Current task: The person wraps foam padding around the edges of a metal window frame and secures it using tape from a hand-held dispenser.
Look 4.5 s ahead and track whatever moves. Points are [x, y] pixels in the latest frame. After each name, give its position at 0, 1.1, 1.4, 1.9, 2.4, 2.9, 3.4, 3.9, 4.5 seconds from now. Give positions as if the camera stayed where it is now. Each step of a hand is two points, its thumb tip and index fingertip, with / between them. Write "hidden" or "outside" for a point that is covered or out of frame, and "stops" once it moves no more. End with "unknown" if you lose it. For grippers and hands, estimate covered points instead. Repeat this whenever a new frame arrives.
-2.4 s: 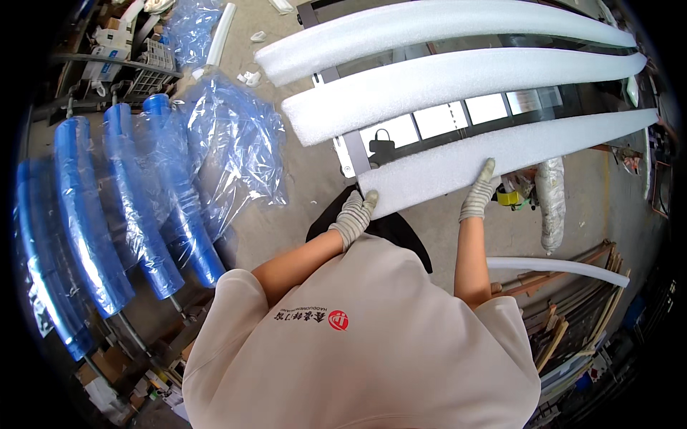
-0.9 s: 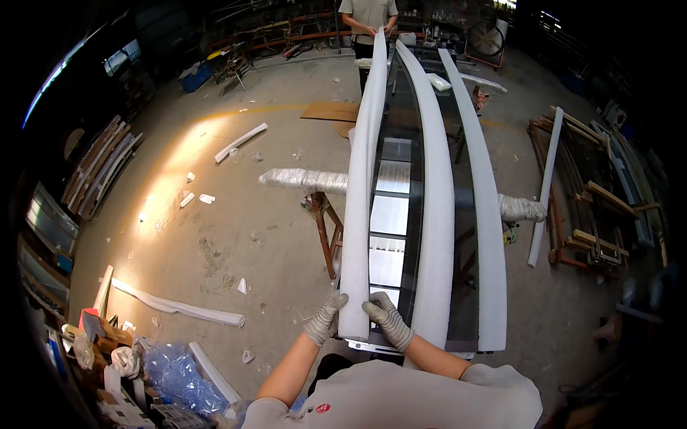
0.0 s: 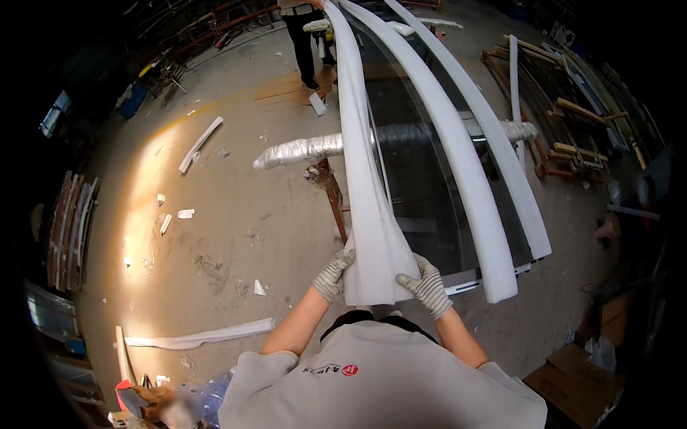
long white foam edge strip: [360, 161] [358, 162] [357, 157] [370, 156] [364, 125] [391, 138] [378, 131] [379, 133] [389, 151]
left hand: [354, 254]/[363, 248] [399, 260]/[406, 271] [365, 202]/[380, 204] [366, 170]/[360, 166] [365, 174]/[370, 179] [411, 185]/[423, 188] [355, 158]/[358, 164] [386, 169]/[385, 171] [395, 172]/[399, 180]
right hand: [397, 277]/[407, 256] [411, 289]/[420, 298] [420, 296]/[426, 301] [422, 319]/[433, 320] [457, 290]/[441, 299] [467, 290]/[453, 293] [452, 291]/[442, 294] [450, 287]/[443, 293] [453, 277]/[444, 288]

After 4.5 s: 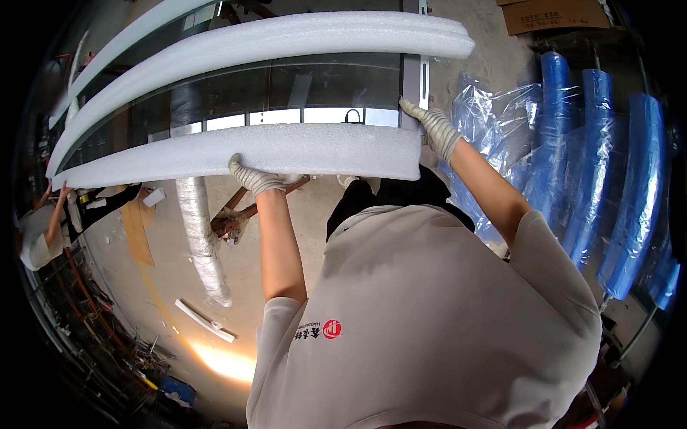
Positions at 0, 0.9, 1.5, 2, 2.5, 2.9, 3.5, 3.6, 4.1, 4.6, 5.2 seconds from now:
long white foam edge strip: [204, 153] [189, 171] [189, 165] [183, 166] [178, 165] [217, 167] [193, 165] stops
long white foam strip: [225, 45] [225, 45] [225, 45] [225, 45] [225, 45] [225, 45] [225, 45] [225, 45] [171, 80] [198, 12] outside
left hand: [234, 153]/[244, 141] [303, 169]/[303, 174] [321, 168]/[310, 177] [320, 172]/[312, 178] [333, 173]/[326, 184] [377, 198]/[377, 186] [353, 194]/[342, 201] [339, 157]/[320, 175] [336, 37]/[328, 42] [503, 127]/[464, 106] [411, 195]/[390, 204]
right hand: [400, 103]/[403, 112] [465, 43]/[457, 46] [428, 48]/[412, 22] [399, 8]/[382, 46] [394, 24]/[394, 50] [411, 33]/[427, 55] [412, 50]/[414, 60] [399, 37]/[397, 46] [330, 19]/[322, 33] outside/[223, 7] outside

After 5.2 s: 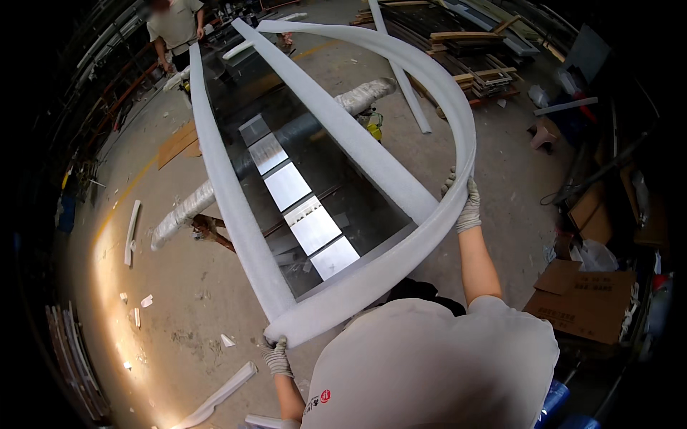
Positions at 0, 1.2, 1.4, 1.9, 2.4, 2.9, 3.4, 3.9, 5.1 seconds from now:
long white foam strip: [464, 145] [386, 174] [425, 160] [402, 48] [328, 41] [261, 99] [296, 117] [314, 115] [297, 119]
flat knife with green cord: hidden hidden hidden hidden hidden hidden hidden [411, 127] [341, 193]
left hand: [286, 335]/[272, 325] [353, 276]/[346, 264] [351, 297]/[344, 286] [366, 262]/[357, 257] [374, 250]/[357, 253] [342, 254]/[322, 261] [344, 242]/[334, 245] [343, 231]/[334, 238] [322, 214]/[307, 217]
right hand: [476, 177]/[453, 169] [368, 257]/[365, 219] [431, 167]/[405, 168] [396, 48]/[384, 51] [307, 56]/[306, 50] [336, 92]/[334, 89] [366, 123]/[372, 121] [411, 128]/[407, 133] [347, 194]/[334, 191]

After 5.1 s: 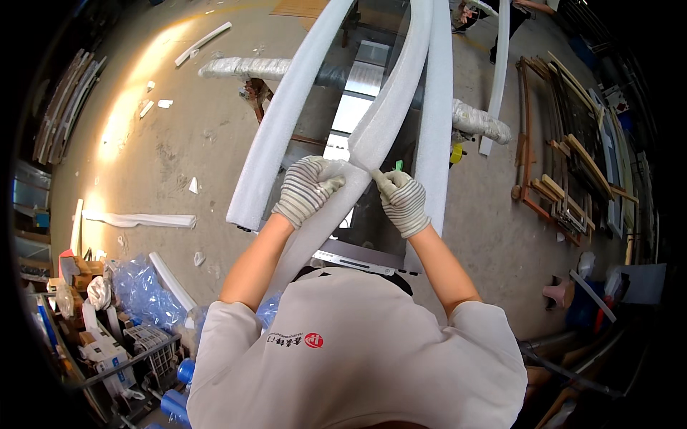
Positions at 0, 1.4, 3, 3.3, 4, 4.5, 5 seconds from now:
long white foam strip: [399, 91] [407, 39] [402, 63] stops
short white foam piece: hidden [293, 251] [303, 246] [309, 247] [304, 247] [307, 252] [297, 251]
flat knife with green cord: [378, 178] [379, 227] stops
left hand: [345, 180]/[331, 170] [294, 224]/[295, 218] [263, 239]/[265, 234] [298, 232]/[297, 231] [263, 221]/[281, 216] stops
right hand: [382, 183]/[374, 171] [359, 171]/[360, 155] [287, 258]/[298, 205] [298, 259]/[303, 228] [382, 293]/[385, 281] [379, 299]/[382, 295] [379, 298]/[377, 288]

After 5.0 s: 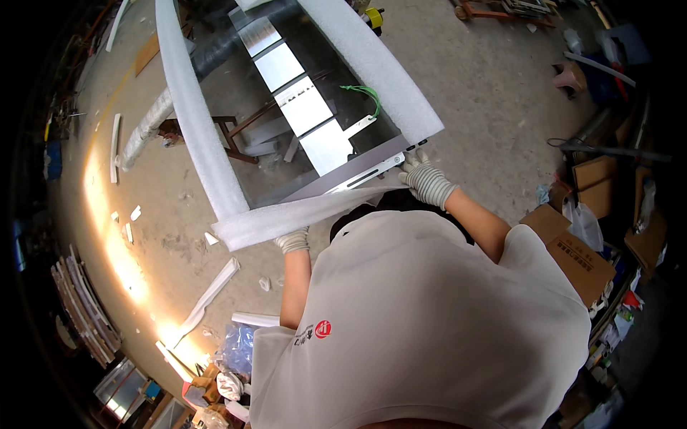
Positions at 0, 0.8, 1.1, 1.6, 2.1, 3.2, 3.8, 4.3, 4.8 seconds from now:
short white foam piece: [317, 210] [327, 185] [329, 186] [332, 187] [329, 191] [331, 210] [334, 191] stops
black and yellow tape dispenser: [374, 19] [374, 19] [374, 19] [374, 19] [374, 19] outside [459, 66] [456, 105] [441, 111]
left hand: [270, 217]/[278, 199] [235, 245]/[233, 234] [236, 236]/[238, 218] [245, 240]/[252, 225] [385, 156]/[383, 163] [386, 165]/[384, 174] [409, 145]/[410, 152] [391, 141]/[392, 143] [393, 155]/[395, 160]
right hand: [415, 189]/[406, 181] [442, 117]/[423, 113] [416, 109]/[413, 107] [409, 123]/[402, 123] [405, 139]/[396, 148] outside [480, 71]/[462, 78] [467, 113]/[462, 112] [453, 122]/[446, 122]

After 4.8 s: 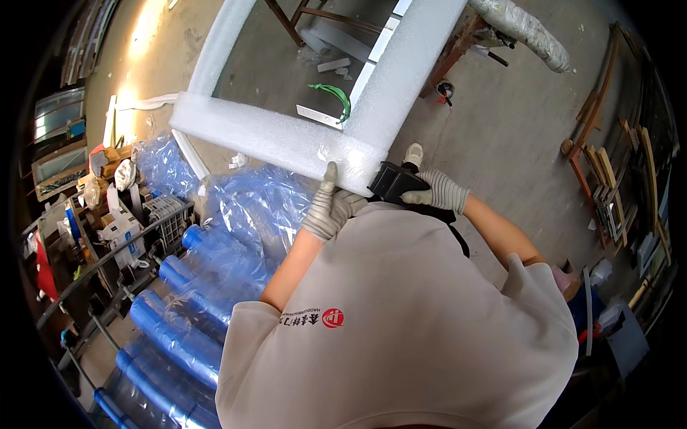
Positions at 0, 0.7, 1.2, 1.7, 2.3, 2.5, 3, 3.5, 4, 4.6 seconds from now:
short white foam piece: [274, 139] [274, 139] [274, 139] [274, 139] [248, 136] [238, 131] [255, 131] [247, 123] [226, 113] [207, 127]
black and yellow tape dispenser: [399, 184] [377, 165] hidden hidden [333, 62] [228, 34] [241, 32] [241, 32] [239, 34] [211, 97]
left hand: [330, 164]/[343, 166] [331, 163]/[343, 154] [332, 164]/[345, 166] [214, 125]/[227, 122] [188, 126]/[210, 112] [205, 122]/[215, 120] [235, 121]/[242, 115] [238, 96]/[244, 90] [218, 92]/[225, 80] [192, 81]/[218, 77]
right hand: [405, 200]/[408, 193] [373, 169]/[380, 165] [343, 163]/[332, 163] [423, 142]/[410, 141] [327, 85]/[343, 75] [238, 50]/[240, 32] [222, 132]/[230, 101] [216, 99]/[229, 92] [233, 64]/[229, 42] [197, 108]/[216, 105]

